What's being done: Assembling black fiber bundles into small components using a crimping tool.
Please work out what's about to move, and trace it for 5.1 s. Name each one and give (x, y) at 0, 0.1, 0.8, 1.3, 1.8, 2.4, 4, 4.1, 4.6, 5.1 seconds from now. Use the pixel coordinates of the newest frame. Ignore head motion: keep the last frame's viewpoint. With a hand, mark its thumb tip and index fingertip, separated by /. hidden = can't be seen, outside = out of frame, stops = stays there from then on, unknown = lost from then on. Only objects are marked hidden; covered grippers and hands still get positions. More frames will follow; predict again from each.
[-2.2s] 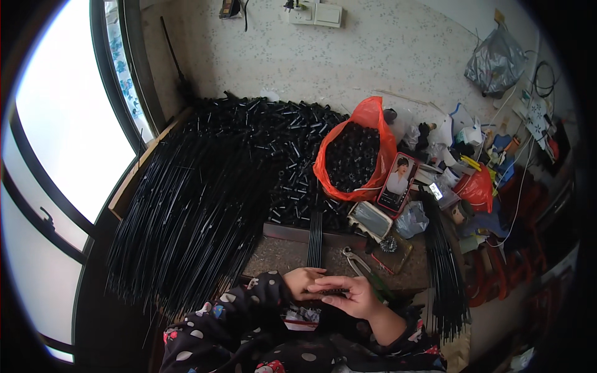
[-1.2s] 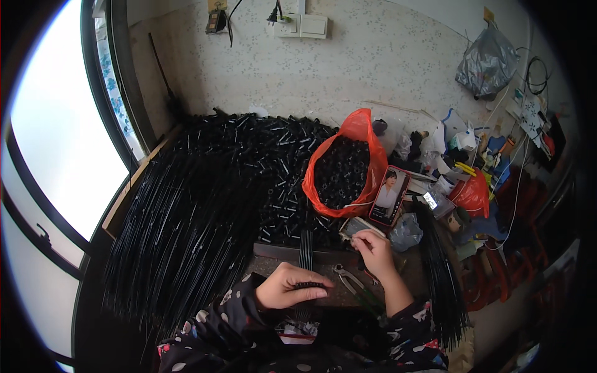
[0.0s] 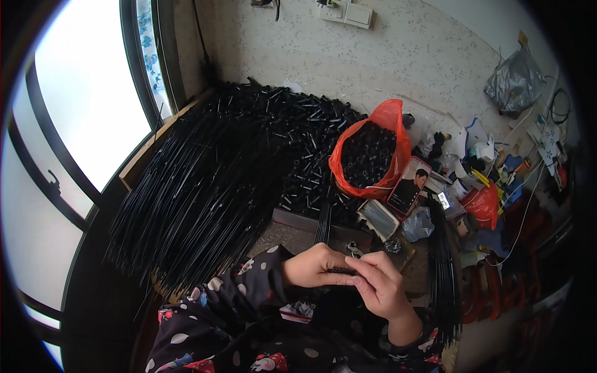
left hand: (350, 284)/(356, 273) (345, 285)/(351, 271) (300, 289)/(320, 266) (304, 294)/(319, 264) (305, 291)/(321, 265) (303, 288)/(320, 265) (311, 299)/(318, 264) (310, 299)/(319, 264) (310, 298)/(321, 264) (306, 293)/(321, 265)
right hand: (357, 274)/(352, 262) (351, 273)/(343, 261) (380, 220)/(380, 218) (379, 221)/(380, 220) (351, 225)/(347, 223) (346, 230)/(341, 227) (344, 227)/(338, 224) (340, 228)/(335, 224) (350, 230)/(345, 226) (341, 227)/(339, 223)

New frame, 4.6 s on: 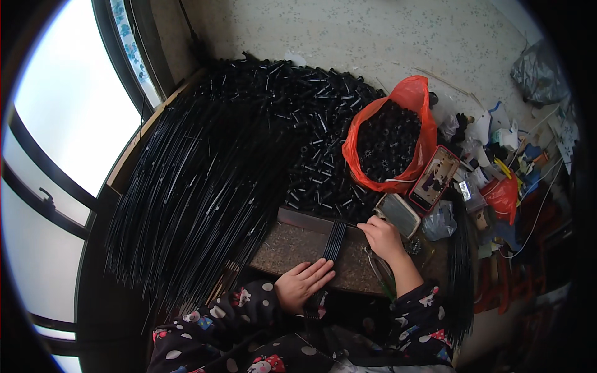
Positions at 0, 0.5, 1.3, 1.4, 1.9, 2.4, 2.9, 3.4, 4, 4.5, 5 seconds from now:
bundle of black fiber ribs: (329, 259) (331, 259) (327, 265) (327, 265) (327, 265) (329, 264) (330, 266) (330, 280) (311, 273) (426, 276) (337, 303)
left hand: (321, 308)/(334, 271) (317, 301)/(335, 272) (322, 312)/(330, 277) (322, 312)/(330, 278) (320, 314)/(330, 277) (317, 310)/(332, 277) (321, 314)/(332, 277) (326, 318)/(336, 284) (314, 253)/(323, 267) (355, 369)/(378, 333) (348, 299)/(368, 274)
right hand: (367, 230)/(362, 226) (357, 226)/(354, 222) (366, 226)/(364, 222) (361, 229)/(358, 226) (365, 232)/(361, 229) (357, 225)/(354, 222) (360, 228)/(355, 223) (355, 343)/(340, 332) (331, 303)/(309, 295) (414, 282)/(402, 270) (344, 277)/(336, 272)

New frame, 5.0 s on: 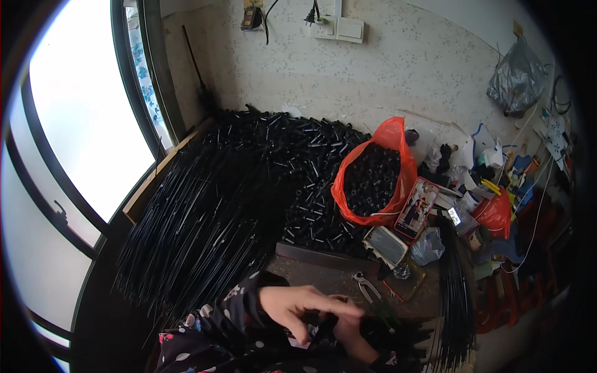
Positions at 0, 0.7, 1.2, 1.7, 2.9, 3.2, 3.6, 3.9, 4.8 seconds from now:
bundle of black fiber ribs: (331, 326) (335, 315) (326, 339) (323, 341) (320, 343) stops
short black plastic cap: hidden hidden hidden hidden (309, 287) (310, 298) (313, 310) (319, 311) (320, 311)
black plastic tube sleeve: hidden hidden hidden (325, 241) (290, 279) (280, 277) (292, 310) (293, 307) (293, 319)
left hand: (331, 308)/(351, 289) (321, 180)/(333, 172) (310, 193)/(304, 169) (325, 250)/(324, 243) (311, 282)/(311, 283) (304, 284)/(303, 282) (308, 315)/(315, 308) (310, 316)/(317, 310) (315, 322)/(318, 307)
right hand: (336, 302)/(330, 298) (345, 298)/(338, 297) (336, 309)/(330, 307) (338, 309)/(333, 307) (330, 316)/(329, 313) stops

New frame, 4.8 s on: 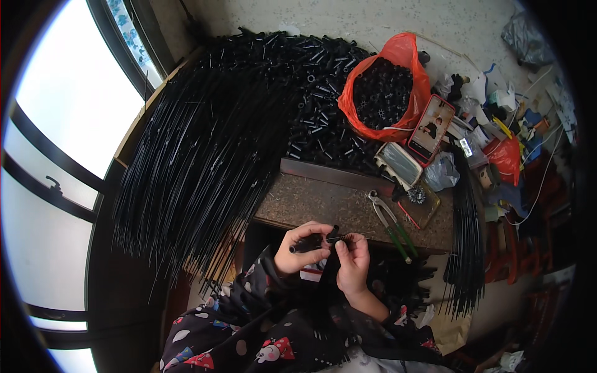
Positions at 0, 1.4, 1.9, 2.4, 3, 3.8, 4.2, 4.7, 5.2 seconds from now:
bundle of black fiber ribs: (331, 273) (322, 276) (325, 275) (324, 272) (322, 277) (328, 283) (324, 288) (322, 296) (354, 246)
short black plastic cap: (333, 234) (324, 247) (329, 238) hidden hidden hidden hidden hidden hidden
black plastic tube sleeve: (304, 245) (299, 237) (330, 212) (334, 220) (320, 234) (341, 234) (342, 244) (344, 268) (380, 205)
left hand: (328, 248)/(331, 230) (311, 253)/(318, 245) (330, 226)/(336, 214) (331, 237)/(332, 220) (324, 248)/(324, 233) (328, 259)/(326, 247) (328, 266)/(332, 246) (326, 276)/(329, 270) (320, 260)/(342, 202)
right hand: (340, 243)/(345, 237) (326, 257)/(317, 251) (333, 249)/(331, 248) (329, 250)/(325, 248) (327, 258)/(322, 252) (344, 256)/(335, 242) (340, 263)/(335, 252) (338, 280)/(329, 272) (361, 243)/(363, 231)

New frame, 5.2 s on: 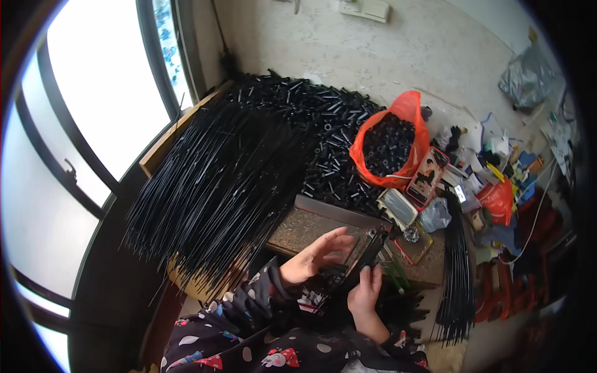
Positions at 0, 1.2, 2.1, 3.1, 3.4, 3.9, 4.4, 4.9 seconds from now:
bundle of black fiber ribs: (353, 272) (326, 270) (335, 263) (334, 238) (310, 225) (323, 236) (314, 232) (319, 230)
green-handled crimping pliers: (392, 266) (392, 266) (392, 266) (369, 259) (370, 272) (347, 287) (340, 280) (352, 270)
black plastic tube sleeve: (378, 238) (335, 251) (346, 250) (345, 226) (317, 206) (337, 221) (322, 216) (336, 221)
thin metal wire: hidden (347, 265) (350, 274) (344, 252) hidden hidden hidden hidden
left hand: (326, 275)/(346, 232) (338, 277)/(342, 269) (350, 271)/(353, 249) (355, 269)/(352, 208) (339, 269)/(326, 192) (343, 289)/(349, 225) (341, 281)/(340, 236) (344, 281)/(341, 230)
right hand: (360, 270)/(361, 260) (333, 274)/(349, 255) (356, 280)/(362, 273) (368, 288)/(369, 281) (374, 300)/(385, 297) (348, 322)/(343, 306) (341, 306)/(346, 285) (359, 290)/(370, 265)

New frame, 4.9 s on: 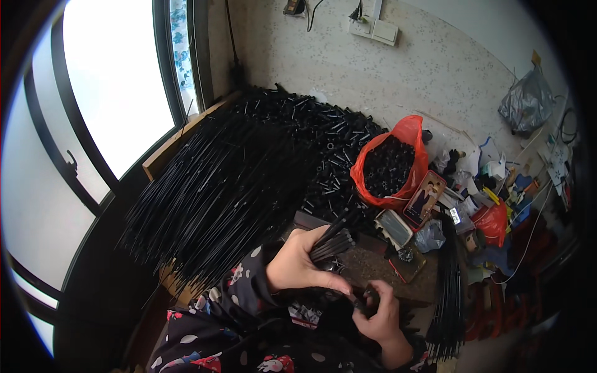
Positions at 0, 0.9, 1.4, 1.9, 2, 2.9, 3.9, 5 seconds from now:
bundle of black fiber ribs: (325, 248) (309, 242) (294, 234) (297, 233) (300, 239) (302, 243) (319, 251) (320, 250)
green-handled crimping pliers: (352, 287) (337, 290) (371, 272) (355, 279) (343, 291) (346, 287) (343, 301) (392, 244)
black plastic tube sleeve: (341, 241) (315, 227) (298, 222) (305, 217) (311, 225) (310, 230) (333, 240) (322, 243)
left hand: (345, 296)/(345, 249) (348, 267)/(340, 244) (317, 261)/(316, 246) (309, 250)/(313, 244) (310, 254)/(314, 244) (337, 277)/(330, 245) (351, 281)/(336, 258) (349, 273)/(341, 248)
right hand: (355, 306)/(368, 283) (331, 313)/(337, 301) (368, 310)/(368, 294) (383, 299)/(380, 288) (371, 315)/(364, 309) (355, 300)/(368, 277) (348, 323)/(334, 300) (404, 259)/(407, 253)

